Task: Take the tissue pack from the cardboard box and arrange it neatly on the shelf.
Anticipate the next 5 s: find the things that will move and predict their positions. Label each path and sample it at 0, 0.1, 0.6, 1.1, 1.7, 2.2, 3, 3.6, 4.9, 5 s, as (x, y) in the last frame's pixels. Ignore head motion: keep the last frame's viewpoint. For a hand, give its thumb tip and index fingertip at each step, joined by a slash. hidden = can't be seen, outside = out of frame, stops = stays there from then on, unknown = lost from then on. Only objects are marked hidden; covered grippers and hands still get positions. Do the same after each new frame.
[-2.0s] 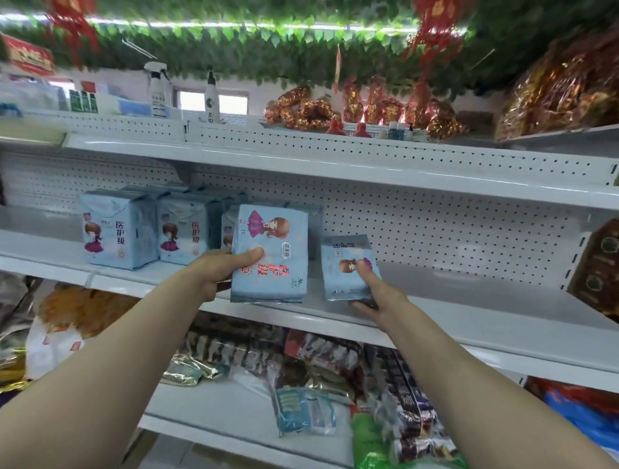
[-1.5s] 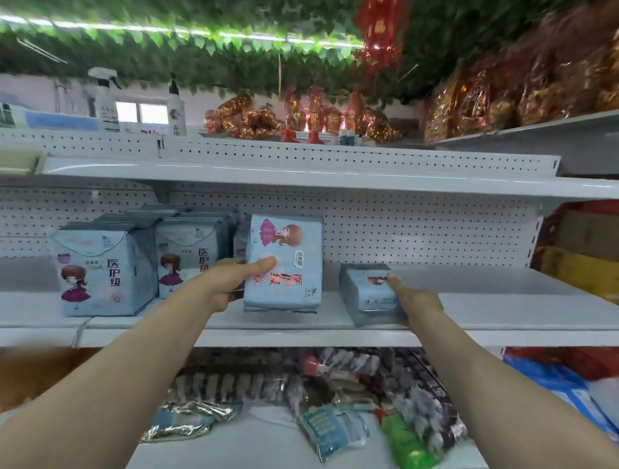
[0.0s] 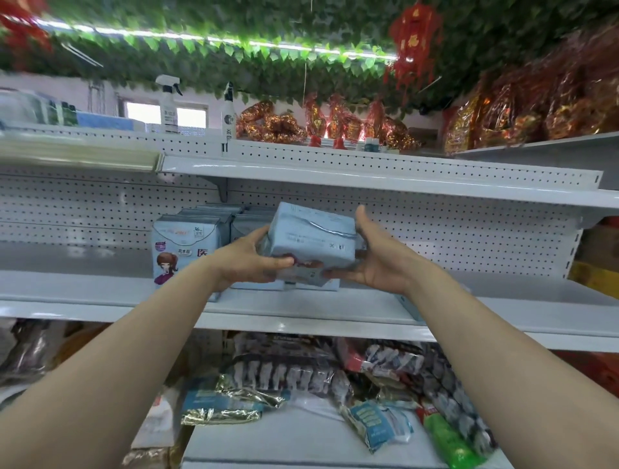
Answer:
large blue tissue pack with cartoon girl: (311, 242) (305, 247) (279, 245) (273, 246) (254, 260) (253, 264) (252, 266) (245, 262) stops
small blue tissue pack with cartoon girl: (410, 306) (410, 306) (410, 306) (410, 306) (410, 306) (410, 306) (410, 306) (410, 306) (462, 275) (466, 273)
left hand: (298, 265)/(287, 229) (292, 268)/(284, 229) (265, 231)/(245, 229) (260, 243)/(234, 216) (245, 257)/(238, 218) (246, 256)/(238, 221) (246, 258)/(237, 218) (311, 245)/(304, 205) (429, 273)/(425, 268) (429, 274)/(426, 264)
right hand: (356, 209)/(331, 230) (348, 212)/(326, 236) (302, 256)/(316, 231) (287, 259)/(291, 241) (262, 283)/(285, 249) (263, 282)/(281, 254) (263, 280)/(281, 257) (337, 260)/(346, 224) (451, 262)/(456, 262) (451, 261)/(452, 260)

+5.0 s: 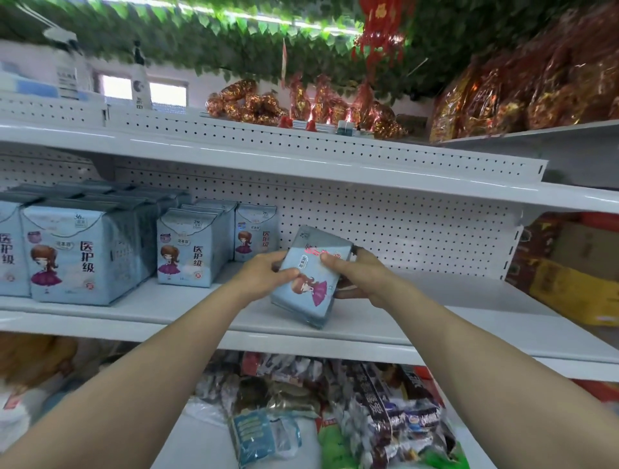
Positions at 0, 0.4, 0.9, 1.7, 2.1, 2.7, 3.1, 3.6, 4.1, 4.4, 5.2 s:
small blue tissue pack with cartoon girl: (311, 276) (309, 276) (297, 259) (290, 241) (293, 250) (283, 243) (266, 254) (252, 247) (245, 243) stops
left hand: (298, 273)/(301, 261) (295, 277)/(289, 252) (275, 216)/(278, 241) (273, 250)/(270, 250) (273, 241)/(267, 237) (266, 231)/(259, 221) (271, 221)/(269, 207) (252, 233)/(260, 210) (246, 235)/(251, 209) stops
right hand: (319, 258)/(327, 258) (318, 257)/(324, 261) (304, 248)/(323, 223) (305, 240)/(337, 229) (313, 238)/(316, 245) (300, 253)/(311, 244) (278, 267)/(278, 264) (258, 273)/(265, 260) (249, 263)/(258, 253) (249, 262)/(260, 254) (256, 255)/(269, 252)

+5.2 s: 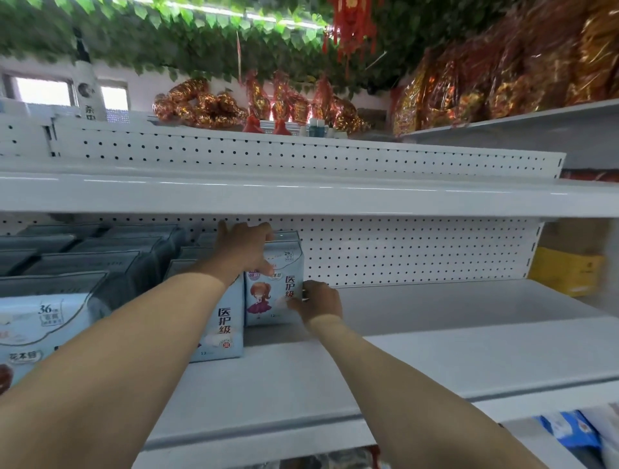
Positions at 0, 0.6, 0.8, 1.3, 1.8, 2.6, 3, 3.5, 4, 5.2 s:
small blue tissue pack with cartoon girl: (274, 283) (321, 299) stops
left hand: (274, 275)/(267, 240) (455, 316)/(440, 262) (613, 348)/(579, 291) outside outside outside outside outside outside outside
right hand: (287, 299)/(298, 290) (517, 318)/(513, 270) outside outside outside outside outside outside outside outside

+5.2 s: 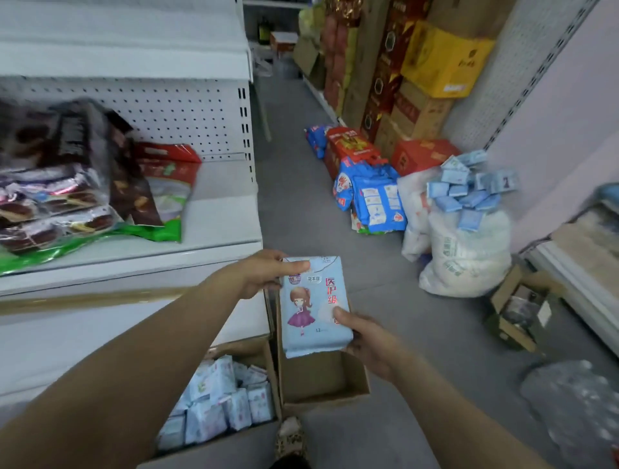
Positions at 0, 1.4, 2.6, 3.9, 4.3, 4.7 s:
small blue tissue pack with cartoon girl: (314, 305) outside outside outside stops
right hand: (328, 315)/(327, 320) outside outside outside outside outside

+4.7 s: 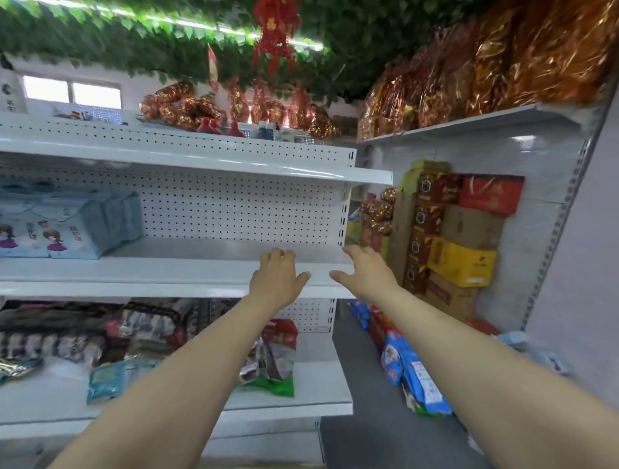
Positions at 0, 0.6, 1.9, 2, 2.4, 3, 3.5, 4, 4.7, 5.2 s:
pale blue tissue pack with leaf and cat print: hidden outside outside outside outside outside (239, 443) (203, 323) (126, 239) (97, 224)
pale blue tissue pack with pink cat print: hidden outside outside outside outside outside (289, 446) (281, 321) (189, 240) (153, 221)
left hand: (307, 270)/(290, 252) (296, 407)/(284, 392) outside outside outside outside (231, 438)/(234, 444) (194, 321)/(193, 325) (114, 226)/(142, 246) (129, 236)/(124, 221)
right hand: (331, 271)/(345, 247) (330, 413)/(343, 395) outside outside outside outside (298, 444)/(294, 449) (286, 316)/(279, 321) (218, 250)/(218, 255) (188, 233)/(218, 231)

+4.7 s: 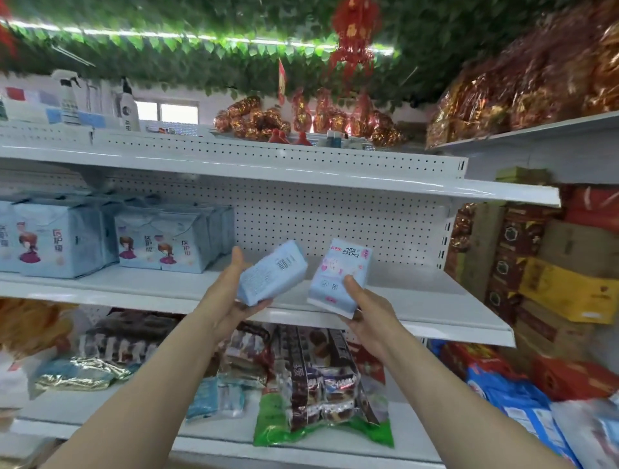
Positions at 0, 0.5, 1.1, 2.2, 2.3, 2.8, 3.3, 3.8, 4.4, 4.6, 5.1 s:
pale blue tissue pack with leaf and cat print: (273, 273) (249, 259) (241, 267) (247, 271) (246, 271) (244, 268) (249, 271) (252, 271) (259, 260) (258, 254) (258, 246)
pale blue tissue pack with pink cat print: (340, 277) (308, 256) (309, 250) (308, 256) (308, 256) (308, 256) (304, 259) (305, 254) (312, 249) (311, 244) (300, 260)
left hand: (240, 250)/(260, 270) (238, 256)/(230, 238) (236, 254)/(232, 255) (237, 254)/(240, 249) (238, 254)/(240, 249) (238, 255)/(241, 257) (253, 265)/(243, 259) (249, 267)/(251, 262) (256, 256)/(260, 245) (254, 251)/(259, 238) (254, 245)/(258, 230)
right hand: (344, 281)/(339, 285) (301, 256)/(325, 252) (306, 251)/(317, 250) (309, 256)/(320, 256) (308, 258)/(330, 244) (304, 261)/(329, 246) (306, 250)/(323, 239) (305, 239)/(316, 243) (313, 244)/(324, 238) (313, 240)/(324, 230) (304, 257)/(311, 240)

